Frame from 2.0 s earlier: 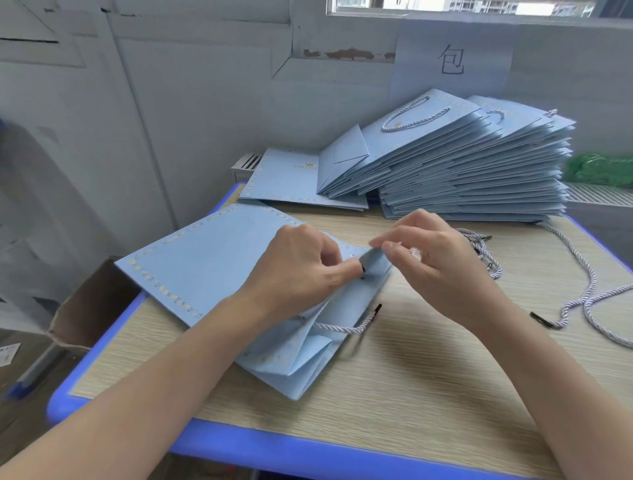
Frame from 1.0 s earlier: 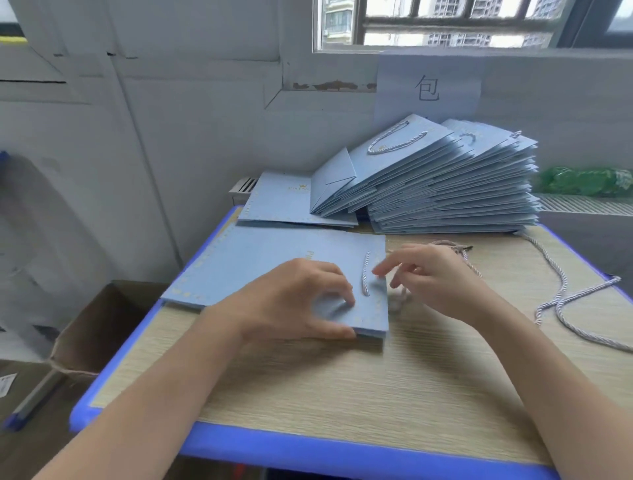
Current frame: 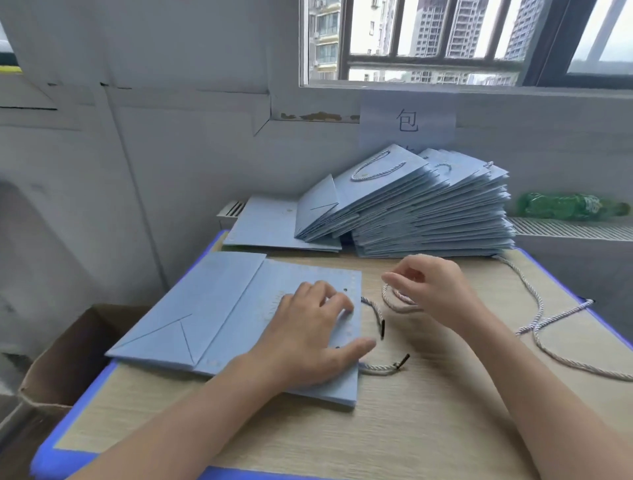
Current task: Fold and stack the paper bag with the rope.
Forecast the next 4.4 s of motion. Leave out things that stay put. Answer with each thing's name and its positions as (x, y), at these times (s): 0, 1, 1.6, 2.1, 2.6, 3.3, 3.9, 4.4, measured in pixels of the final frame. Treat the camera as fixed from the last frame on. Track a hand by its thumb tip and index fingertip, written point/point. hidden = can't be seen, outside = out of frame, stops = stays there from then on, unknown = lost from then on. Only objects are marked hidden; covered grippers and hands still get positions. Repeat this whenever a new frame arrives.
light blue paper bag: (247, 317) (243, 316) (258, 310) (259, 307) (260, 308) (260, 306) (250, 304) (250, 302)
twisted silver rope handle: hidden (383, 286) (385, 304) (362, 312) (364, 316) (336, 302) (335, 323) (327, 308)
left hand: (374, 339)/(356, 304) (358, 332)/(349, 299) (366, 346)/(351, 296) (356, 341)/(342, 291) (354, 336)/(338, 303) (335, 310)/(319, 322) (322, 319)/(308, 312) (282, 307)/(316, 283)
right hand: (381, 274)/(388, 281) (402, 291)/(417, 301) (378, 284)/(391, 286) (336, 313)/(333, 318) (330, 316)/(331, 320) (347, 296)/(347, 307) (371, 315)/(389, 331) (356, 317)/(352, 322)

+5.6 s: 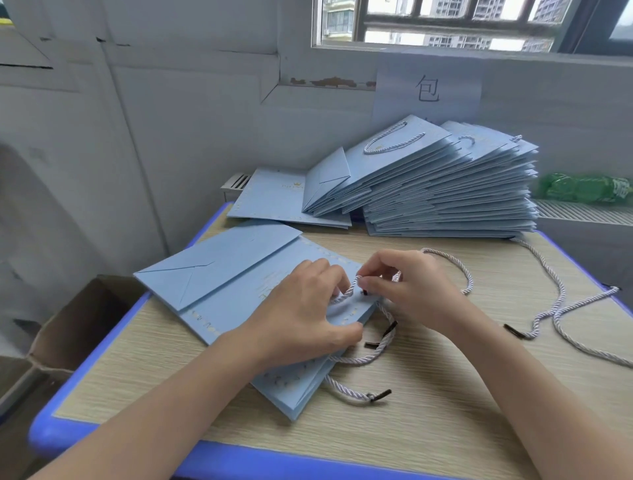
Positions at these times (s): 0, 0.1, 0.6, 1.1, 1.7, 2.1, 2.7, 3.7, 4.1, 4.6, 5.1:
light blue paper bag: (262, 302) (262, 303) (261, 299) (262, 293) (271, 287) (270, 284) (294, 249) (358, 180) (382, 189) (393, 177) (352, 246)
twisted silver rope handle: (348, 392) (348, 392) (348, 392) (348, 392) (348, 392) (348, 392) (397, 281) (285, 136) (304, 114) hidden hidden
twisted silver rope handle: (344, 294) (345, 299) (346, 298) (347, 272) (335, 329) (345, 288) (428, 300) (428, 162) (430, 171) (459, 123) (307, 251)
left hand: (363, 325)/(351, 296) (365, 326)/(352, 299) (364, 318)/(352, 300) (337, 279)/(313, 296) (346, 275)/(325, 271) (348, 299)/(335, 301) (361, 183)/(359, 195) (282, 177)/(272, 182) (283, 164)/(275, 175) (401, 92)/(426, 79) (278, 102)/(232, 73)
right hand: (356, 281)/(358, 281) (355, 282)/(358, 283) (352, 280)/(352, 280) (380, 262)/(361, 264) (377, 268)/(386, 278) (378, 257)/(402, 292) (363, 191)/(360, 230) (426, 183)/(436, 208) (425, 185)/(434, 206) outside/(408, 88) (432, 84)/(420, 83)

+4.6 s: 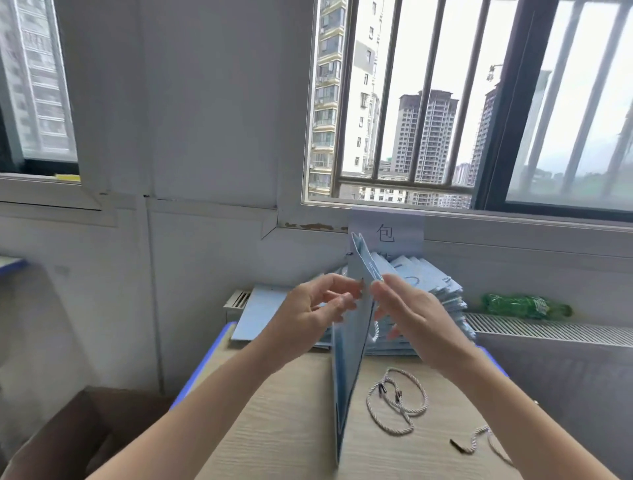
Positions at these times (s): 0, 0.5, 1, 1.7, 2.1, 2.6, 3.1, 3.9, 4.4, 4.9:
light blue paper bag: (351, 341) (329, 381) (316, 450) (309, 455) (312, 453) (310, 454) (276, 411) (339, 291) stops
light blue paper bag: (265, 313) (265, 313) (265, 313) (265, 313) (265, 313) (265, 313) (265, 313) (268, 313) (268, 314) (241, 313)
twisted silver rope handle: (376, 332) (339, 288) stops
left hand: (352, 296)/(365, 291) (282, 286)/(255, 266) (291, 370)/(286, 350) (293, 374)/(293, 353) (318, 362)/(320, 346) (318, 372)/(319, 354) (306, 322)/(300, 311) (266, 321)/(253, 319) (249, 325)/(225, 318) (195, 318)/(191, 310)
right hand: (370, 288)/(355, 298) (371, 285)/(366, 280) (304, 373)/(297, 359) (296, 375)/(290, 358) (321, 360)/(316, 348) (323, 367)/(315, 357) (327, 340)/(325, 326) (299, 333)/(293, 324) (302, 328)/(301, 321) (307, 307)/(311, 314)

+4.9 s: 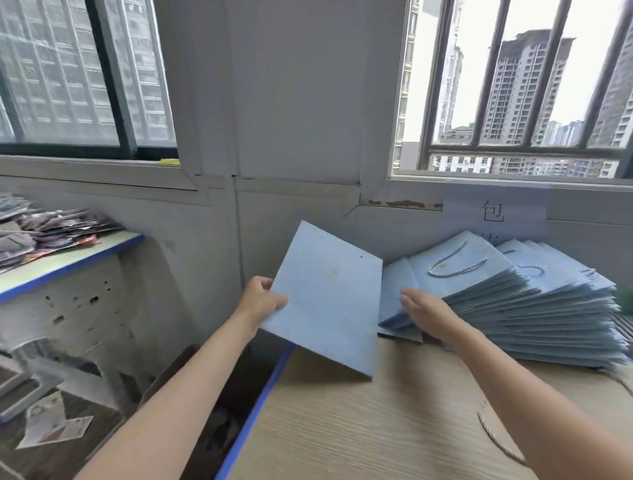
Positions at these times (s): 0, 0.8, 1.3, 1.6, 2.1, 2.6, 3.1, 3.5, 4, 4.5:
light blue paper bag: (328, 297) (381, 427) (348, 398) (348, 396) (354, 410) stops
twisted silver rope handle: hidden (512, 409) (485, 378) (450, 398) (498, 416) (415, 423) (413, 419) (419, 426) (415, 424) (421, 407)
left hand: (285, 299)/(281, 291) (470, 444)/(439, 387) (439, 431)/(411, 406) (452, 460)/(418, 409) (444, 471)/(415, 407) (441, 466)/(417, 411) (443, 468)/(418, 413) (443, 467)/(418, 407) (442, 467)/(418, 414) (435, 443)/(409, 429)
right hand: (398, 295)/(401, 302) (510, 426)/(511, 421) (492, 395)/(493, 395) (454, 407)/(434, 391) (415, 440)/(421, 439) (410, 432)/(420, 434) (408, 432)/(421, 437) (420, 438)/(429, 439) (417, 442)/(423, 435) (439, 411)/(430, 419)

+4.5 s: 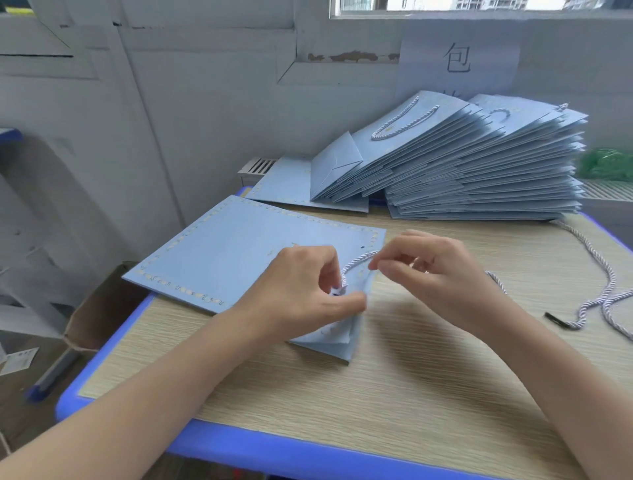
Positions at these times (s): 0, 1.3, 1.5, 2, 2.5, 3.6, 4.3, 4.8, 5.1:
light blue paper bag: (262, 267) (253, 257) (247, 255) (250, 261) (266, 286) (259, 277) (270, 260) (258, 194) (298, 196)
twisted silver rope handle: (356, 262) (357, 253) (376, 275) (382, 277) (379, 281) (346, 246) (347, 264) (396, 222) (471, 197)
left hand: (370, 295)/(342, 287) (353, 278)/(347, 238) (348, 270)/(338, 236) (314, 251)/(336, 244) (395, 333)/(376, 272) (347, 257)/(326, 281) (316, 348)/(340, 289) (331, 175)/(337, 183) (386, 160)/(398, 133)
right hand: (377, 263)/(365, 272) (346, 295)/(360, 303) (405, 288)/(411, 302) (437, 265)/(424, 259) (392, 259)/(391, 253) (365, 266)/(374, 265) (405, 255)/(421, 259) (377, 257)/(371, 217) (415, 219)/(415, 239)

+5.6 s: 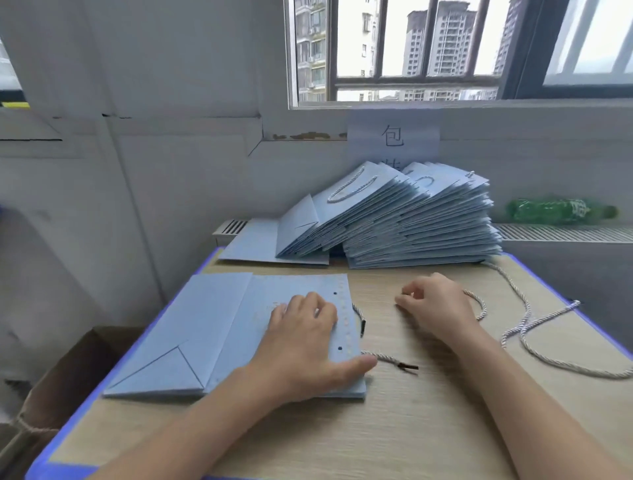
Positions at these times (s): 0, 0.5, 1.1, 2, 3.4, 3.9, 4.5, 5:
light blue paper bag: (247, 335) (250, 319) (250, 320) (246, 321) (244, 327) (252, 345) (251, 332) (251, 327)
twisted silver rope handle: (481, 305) (459, 302) (401, 325) (329, 328) (323, 314) (326, 313) (323, 387) (319, 315)
left hand: (373, 360)/(336, 324) (327, 375)/(313, 309) (324, 367)/(310, 327) (318, 350)/(304, 326) (345, 339)/(321, 304) (352, 361)/(334, 325) (320, 308)/(276, 319) (332, 321)/(314, 318)
right hand: (398, 294)/(401, 294) (366, 303)/(364, 307) (309, 335)/(303, 344) (326, 322)/(294, 326) (352, 320)/(351, 321) (337, 322)/(340, 323) (350, 293)/(355, 302) (373, 292)/(390, 309)

